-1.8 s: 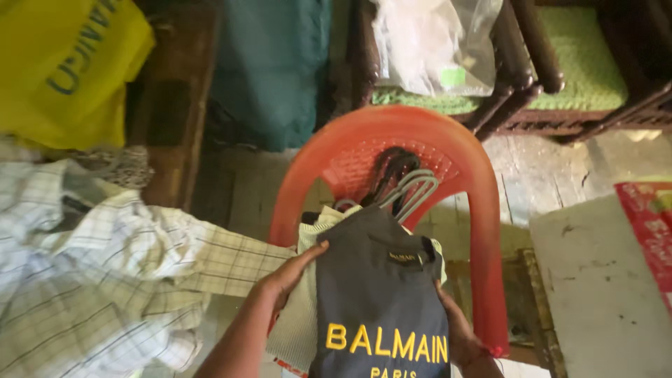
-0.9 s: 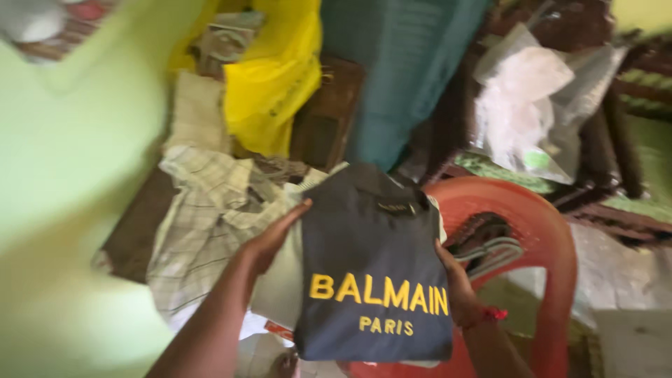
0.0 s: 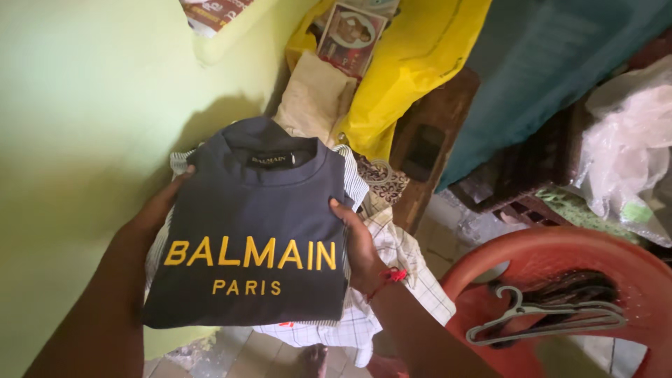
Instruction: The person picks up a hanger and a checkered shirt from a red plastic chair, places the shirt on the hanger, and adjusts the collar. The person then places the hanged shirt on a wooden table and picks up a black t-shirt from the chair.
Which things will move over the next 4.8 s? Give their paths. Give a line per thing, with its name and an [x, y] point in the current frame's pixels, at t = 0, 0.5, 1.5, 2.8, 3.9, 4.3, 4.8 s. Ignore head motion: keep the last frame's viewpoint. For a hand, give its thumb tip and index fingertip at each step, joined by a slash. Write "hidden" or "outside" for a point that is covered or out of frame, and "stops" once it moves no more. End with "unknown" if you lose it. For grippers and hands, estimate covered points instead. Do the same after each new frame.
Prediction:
stack of folded clothes with black Balmain t-shirt: [254, 231] [268, 236] [270, 230] [312, 233] stops
bunch of grey and black hangers: [546, 315] [546, 315] [546, 315] [542, 312] [508, 324] [490, 331] [443, 365]
left hand: [193, 171]/[216, 187] [209, 178]/[200, 195] [278, 169]/[244, 146] [575, 287]/[582, 246] [578, 324]/[559, 284] [560, 331]/[553, 290] [515, 320]/[513, 310]
right hand: [335, 203]/[312, 205] [328, 215]/[342, 211] [340, 216]/[364, 205] [588, 319]/[636, 306] [579, 345]/[612, 328] [561, 334]/[592, 321] [493, 337]/[513, 328]

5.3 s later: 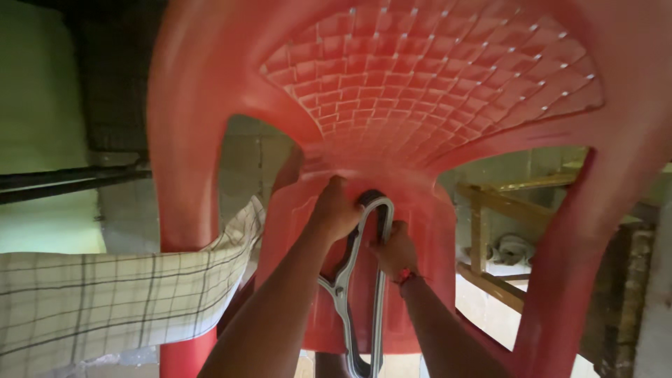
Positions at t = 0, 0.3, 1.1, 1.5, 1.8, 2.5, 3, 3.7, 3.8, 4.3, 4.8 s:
red plastic chair: [373, 184] [373, 184] [373, 184] [373, 184] [373, 184] [373, 184] [373, 184] [421, 217] [425, 202] [401, 200] [411, 196]
left hand: [361, 205]/[343, 181] [372, 215]/[351, 187] [271, 225]/[287, 189] unknown
right hand: [372, 242]/[386, 235] [374, 226]/[380, 229] [314, 158]/[316, 177] unknown

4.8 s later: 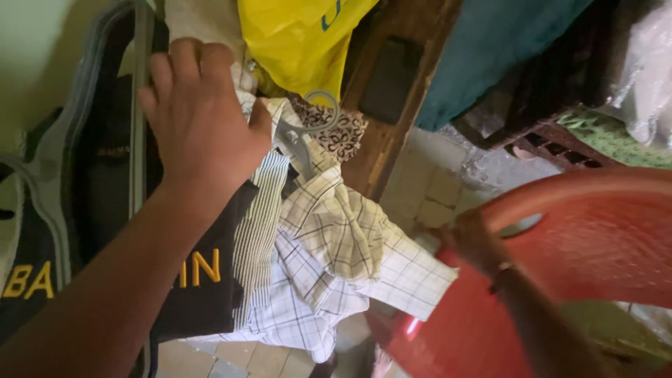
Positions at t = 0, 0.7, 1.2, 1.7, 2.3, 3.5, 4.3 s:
red plastic chair: [541, 281] [541, 294] [495, 337] [494, 347] [452, 290] hidden hidden
left hand: [257, 104]/[224, 65] [263, 99]/[235, 50] [253, 95]/[219, 36] unknown
right hand: [457, 239]/[435, 219] [467, 259]/[458, 247] [517, 305]/[513, 293] [499, 306]/[499, 296] [459, 228]/[462, 224] outside [231, 117]/[252, 96]

